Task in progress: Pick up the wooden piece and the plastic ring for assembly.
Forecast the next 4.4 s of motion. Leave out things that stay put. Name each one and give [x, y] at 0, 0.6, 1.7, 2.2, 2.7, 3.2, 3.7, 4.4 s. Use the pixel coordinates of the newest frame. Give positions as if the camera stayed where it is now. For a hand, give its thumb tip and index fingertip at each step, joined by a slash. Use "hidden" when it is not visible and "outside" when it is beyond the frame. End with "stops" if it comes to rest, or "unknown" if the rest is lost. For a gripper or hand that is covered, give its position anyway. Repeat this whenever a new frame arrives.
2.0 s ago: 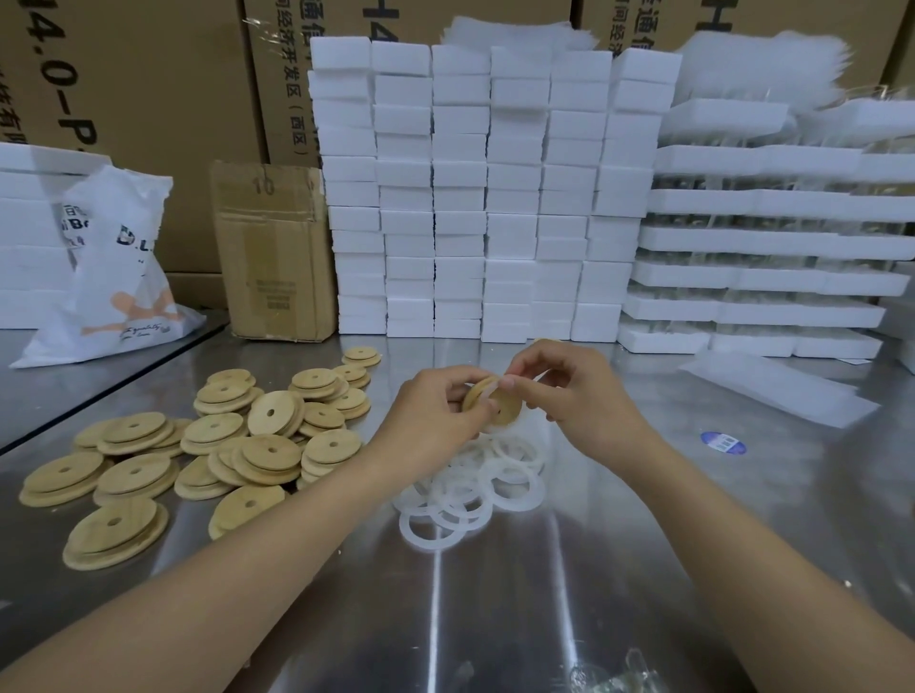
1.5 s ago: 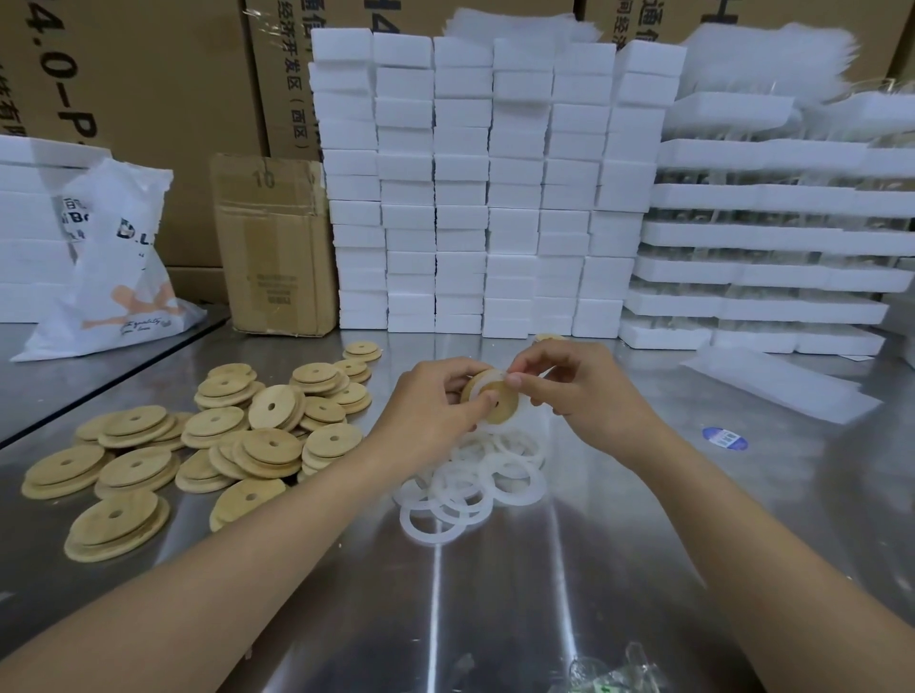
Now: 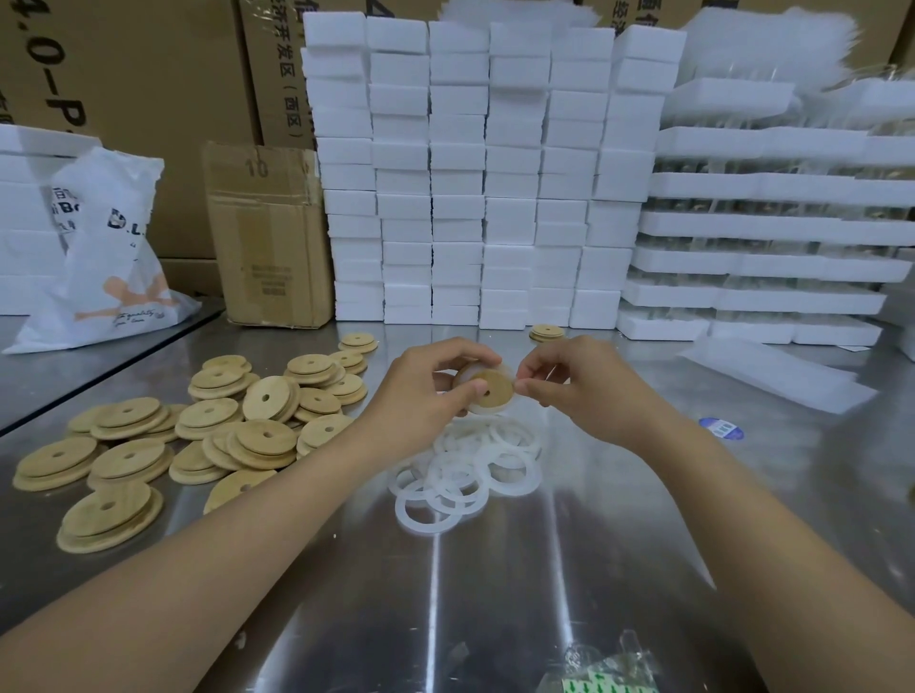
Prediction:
round wooden lid with hole: [489, 387] [483, 374] [473, 373] [484, 363] [496, 358] [491, 349] [502, 374] [487, 378]
translucent white plastic ring: [485, 387] [481, 372] [475, 373] [485, 360] [497, 355] [492, 349] [503, 369] [486, 378]
left hand: [483, 383]/[497, 360] [473, 367]/[472, 346] [465, 361]/[460, 340] [478, 366]/[460, 349] [479, 366]/[474, 376] [459, 341]/[464, 355] [475, 356]/[473, 368] [468, 335]/[471, 349]
right hand: [518, 383]/[523, 391] [509, 378]/[514, 390] [492, 386]/[501, 386] [491, 381]/[503, 377] [481, 374]/[486, 368] [481, 360]/[475, 355] [494, 392]/[487, 388] [485, 398]/[472, 386]

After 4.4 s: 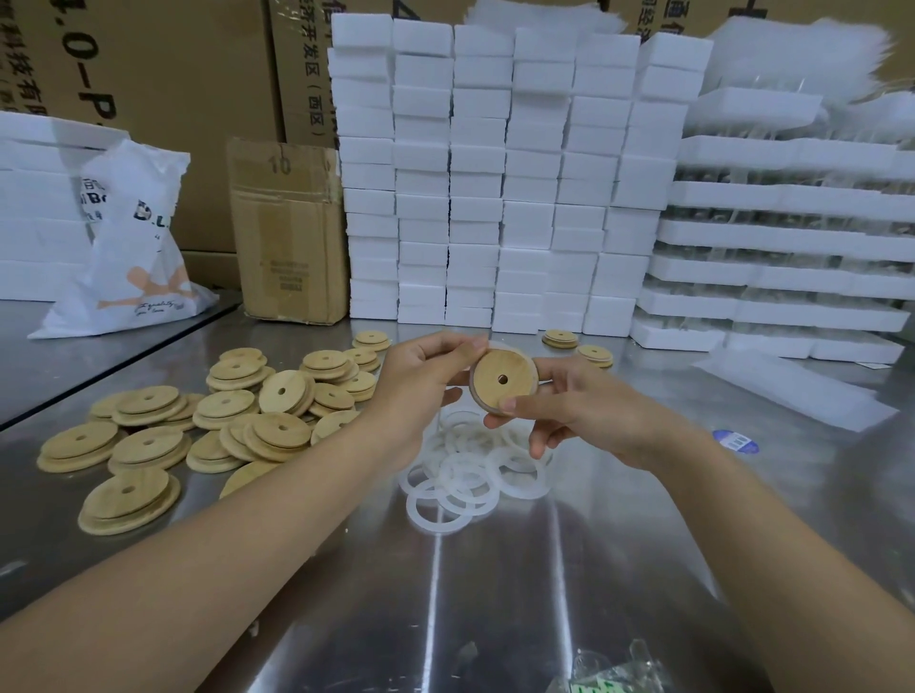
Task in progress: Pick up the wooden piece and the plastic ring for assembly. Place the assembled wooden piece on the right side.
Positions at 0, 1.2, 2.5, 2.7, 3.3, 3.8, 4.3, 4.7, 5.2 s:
round wooden lid with hole: [503, 380] [505, 400] [573, 408] [574, 411] [505, 339] stops
round wooden lid with hole: [326, 363] [326, 363] [326, 363] [326, 363] [326, 363] [359, 358] [395, 353] [492, 429] [492, 403]
left hand: [484, 337]/[487, 350] [490, 380]/[496, 370] [502, 433]/[515, 411] [501, 435]/[514, 423] [503, 434]/[513, 420] [372, 366]/[369, 344] [408, 363]/[412, 344] [512, 442]/[512, 404] [514, 433]/[495, 374]
right hand: [500, 400]/[487, 387] [510, 421]/[509, 415] [552, 417]/[584, 392] [557, 411]/[595, 388] [560, 417]/[562, 387] [540, 417]/[530, 401] [537, 404]/[531, 413] [522, 421]/[532, 428] [554, 340]/[559, 350]

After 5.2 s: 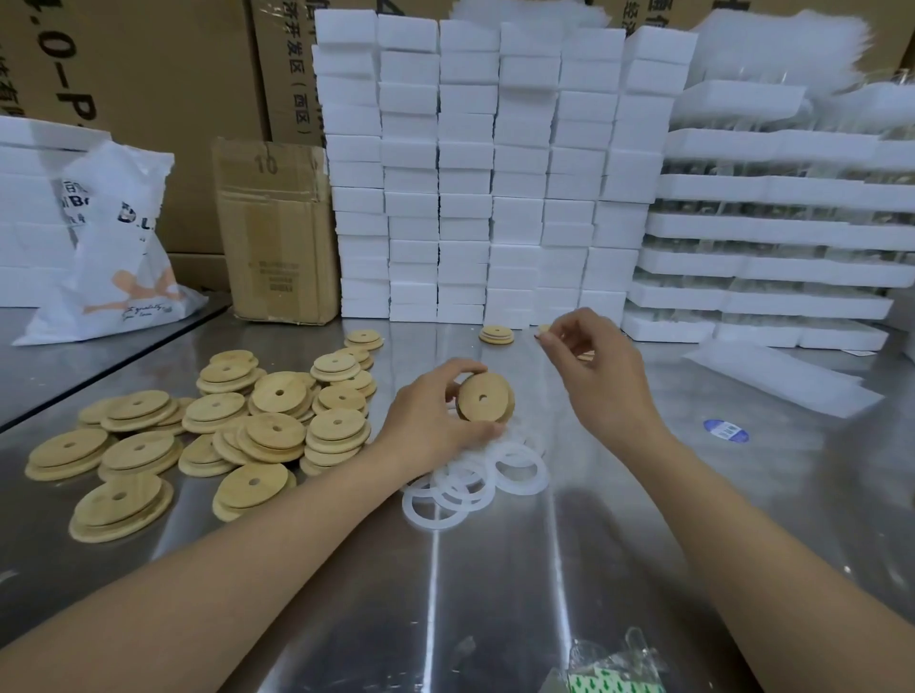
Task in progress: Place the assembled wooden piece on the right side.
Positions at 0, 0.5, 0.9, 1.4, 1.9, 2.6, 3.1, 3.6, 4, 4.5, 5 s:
round wooden lid with hole: [485, 399] [485, 374] [504, 378] [507, 383] [505, 381] [506, 369] [497, 369] [495, 364] [497, 361] [521, 332] [517, 368]
translucent white plastic ring: [540, 333] [495, 358] [505, 378] [506, 374] [506, 376] [507, 364] [498, 367] [495, 364] [495, 363] [519, 327] [520, 361]
left hand: [508, 428]/[488, 370] [475, 359]/[480, 350] [508, 370]/[498, 346] [499, 354]/[505, 344] [491, 349]/[504, 333] [490, 342]/[498, 335] [479, 348]/[475, 353] [474, 344]/[475, 340] [475, 339]/[479, 335] [490, 352]/[481, 356] [490, 354]/[492, 344]
right hand: [545, 334]/[551, 345] [518, 335]/[519, 349] [513, 353]/[515, 365] [524, 349]/[525, 361] [525, 353]/[527, 364] [534, 350]/[526, 354] [523, 364]/[530, 373] [514, 374]/[524, 385] [514, 371]/[530, 378] [506, 360]/[507, 346] [491, 369]/[487, 366]

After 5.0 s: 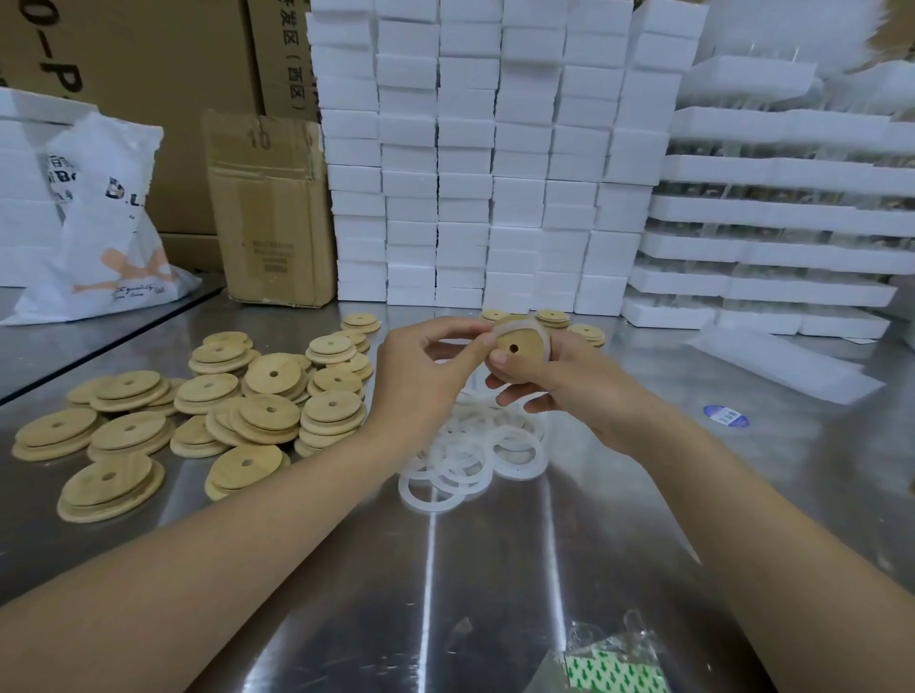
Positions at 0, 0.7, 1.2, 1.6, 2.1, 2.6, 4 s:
round wooden lid with hole: [518, 349] [511, 366] [500, 378] [499, 373] [499, 362] [509, 376] [516, 346]
translucent white plastic ring: [520, 343] [515, 360] [503, 372] [503, 368] [502, 358] [511, 369] [515, 348]
left hand: [489, 336]/[492, 325] [484, 337]/[489, 348] [486, 345]/[488, 342] [489, 363]/[486, 352] [482, 328]/[480, 330] [492, 340]/[499, 339] [483, 339]/[489, 346]
right hand: [490, 351]/[485, 348] [493, 376]/[485, 364] [484, 396]/[486, 391] [481, 388]/[477, 381] [480, 379]/[481, 369] [493, 396]/[493, 390] [501, 369]/[513, 318]

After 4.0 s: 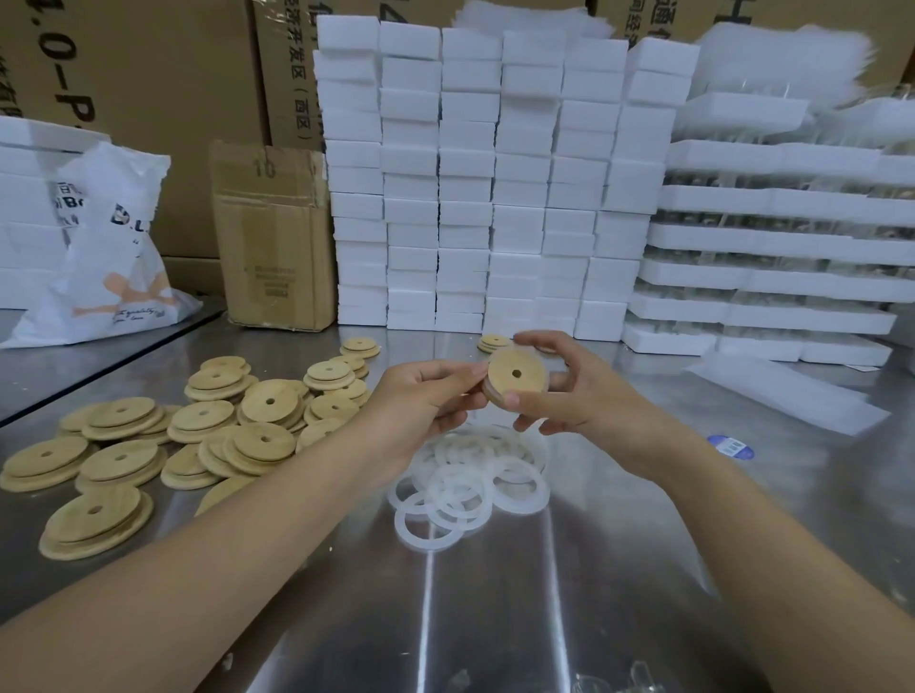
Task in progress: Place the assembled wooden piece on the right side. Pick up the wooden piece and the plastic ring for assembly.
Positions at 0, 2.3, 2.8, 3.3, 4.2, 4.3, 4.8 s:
round wooden lid with hole: [516, 376] [493, 360] stops
round wooden lid with hole: [329, 373] [329, 373] hidden hidden [476, 367] [479, 366] [460, 372]

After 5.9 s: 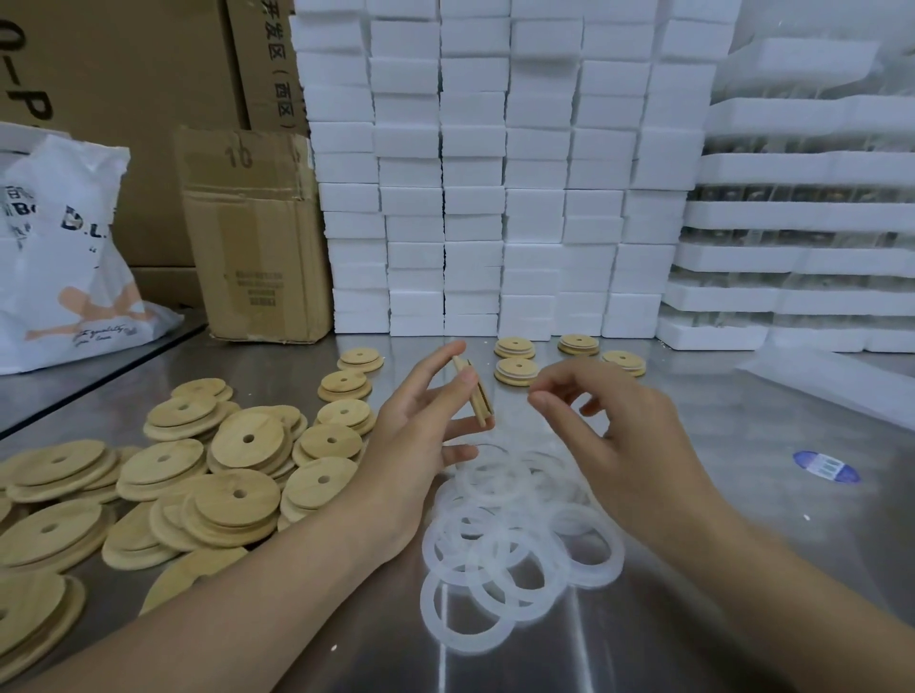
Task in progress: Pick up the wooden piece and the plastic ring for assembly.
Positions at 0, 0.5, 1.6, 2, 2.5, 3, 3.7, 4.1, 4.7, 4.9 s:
round wooden lid with hole: [473, 390] [507, 430] [498, 423] [508, 439] [504, 436] [507, 437] [504, 431] [498, 427] [487, 422] [486, 422]
translucent white plastic ring: [530, 416] [514, 426] [508, 433] [513, 440] [510, 436] [513, 436] [505, 429] [501, 427] [492, 425] [491, 424]
left hand: [475, 366]/[474, 338] [510, 388]/[539, 389] [508, 411]/[524, 418] [525, 434]/[542, 440] [512, 425]/[527, 443] [517, 425]/[531, 395] [520, 424]/[510, 388] [513, 420]/[502, 387] [500, 417]/[495, 382] [501, 414]/[494, 377]
right hand: [539, 396]/[533, 401] [528, 394]/[520, 391] [541, 391]/[531, 413] [530, 393]/[525, 411] [536, 397]/[530, 419] [539, 399]/[533, 421] [539, 408]/[536, 421] [538, 407]/[535, 422] [525, 428]/[527, 447] [520, 424]/[526, 444]

